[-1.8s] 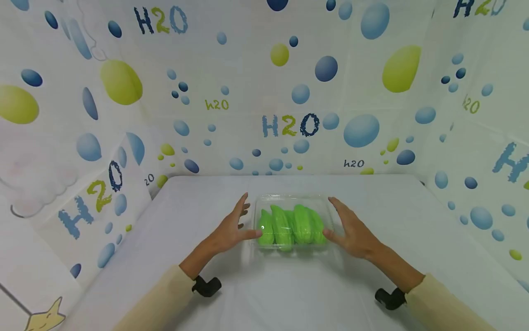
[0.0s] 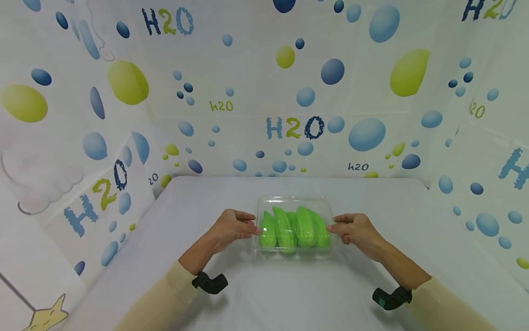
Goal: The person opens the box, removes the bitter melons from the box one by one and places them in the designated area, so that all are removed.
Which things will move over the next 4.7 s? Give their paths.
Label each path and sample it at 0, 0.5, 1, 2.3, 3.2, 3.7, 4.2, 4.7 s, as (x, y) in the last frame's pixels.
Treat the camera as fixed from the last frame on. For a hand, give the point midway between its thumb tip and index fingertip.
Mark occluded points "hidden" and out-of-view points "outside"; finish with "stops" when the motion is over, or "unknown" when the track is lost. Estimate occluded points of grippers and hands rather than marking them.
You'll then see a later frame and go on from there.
left hand: (251, 224) (252, 226) (252, 232) (251, 241) (251, 242) (250, 241) (248, 227) (243, 215)
right hand: (323, 222) (324, 223) (323, 230) (321, 239) (327, 243) (324, 243) (326, 229) (326, 212)

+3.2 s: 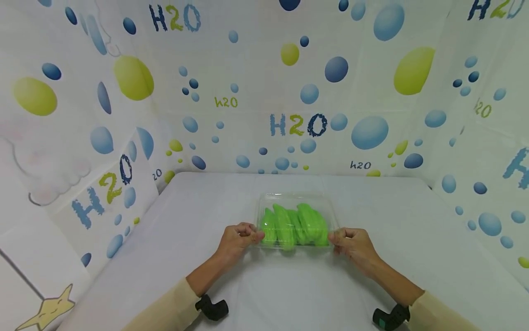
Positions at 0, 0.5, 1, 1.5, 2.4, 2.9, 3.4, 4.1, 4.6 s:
clear plastic clamshell box: (296, 222) (297, 224) (296, 223) (295, 221) (296, 216) (296, 214) (295, 211) (294, 216) (293, 223)
left hand: (253, 238) (252, 236) (251, 223) (246, 211) (252, 197) (254, 200) (252, 201) (252, 207) (250, 206)
right hand: (329, 240) (326, 240) (328, 226) (328, 209) (331, 179) (327, 172) (324, 171) (322, 180) (319, 189)

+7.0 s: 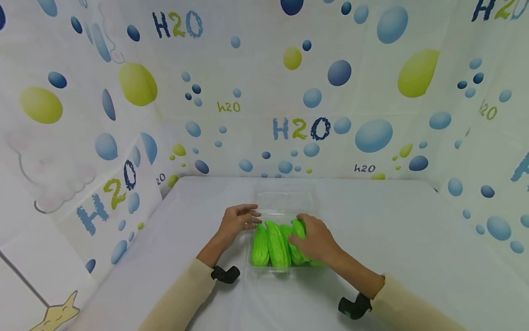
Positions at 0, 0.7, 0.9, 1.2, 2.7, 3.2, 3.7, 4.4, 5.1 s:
green bitter melon: (303, 237) (301, 235) (301, 235) (305, 226) (337, 212) (336, 219) stops
right hand: (287, 226) (288, 225) (289, 224) (292, 217) (327, 198) (327, 205) (326, 207) (325, 206) (318, 202)

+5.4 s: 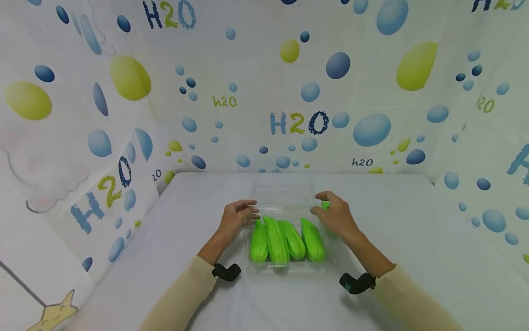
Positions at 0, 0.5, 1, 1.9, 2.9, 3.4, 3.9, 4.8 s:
green bitter melon: (276, 240) (276, 240) (276, 240) (273, 240) (284, 209) (305, 203) (328, 195) (346, 203)
right hand: (307, 202) (283, 208) (269, 221) (262, 230) (276, 198) (294, 194) (317, 184) (339, 193)

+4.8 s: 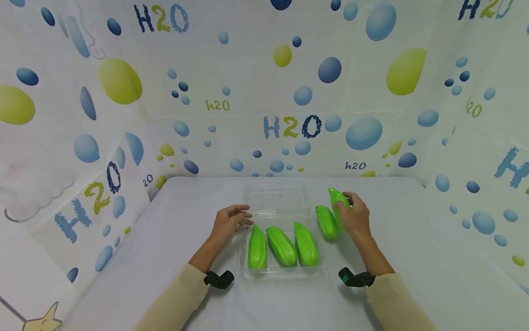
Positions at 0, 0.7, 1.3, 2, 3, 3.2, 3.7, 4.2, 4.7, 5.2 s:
green bitter melon: (341, 207) (343, 213) (339, 219) stops
right hand: (334, 197) (335, 203) (333, 207) (333, 207) (333, 207) (335, 204) (325, 194) (293, 200) (270, 225) (266, 237)

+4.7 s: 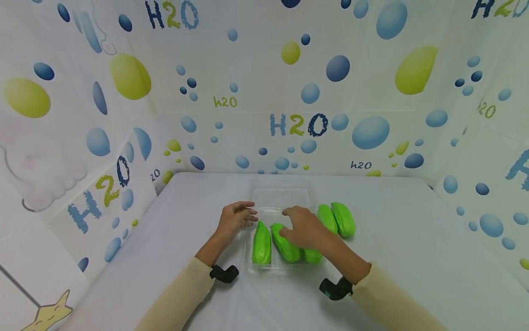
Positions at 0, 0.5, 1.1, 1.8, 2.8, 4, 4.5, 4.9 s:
green bitter melon: (285, 243) (285, 242) (282, 242) (282, 241) (280, 233) (303, 195) (327, 192) (342, 193)
right hand: (275, 222) (271, 234) (270, 242) (269, 239) (269, 228) (295, 191) (319, 186) (335, 187)

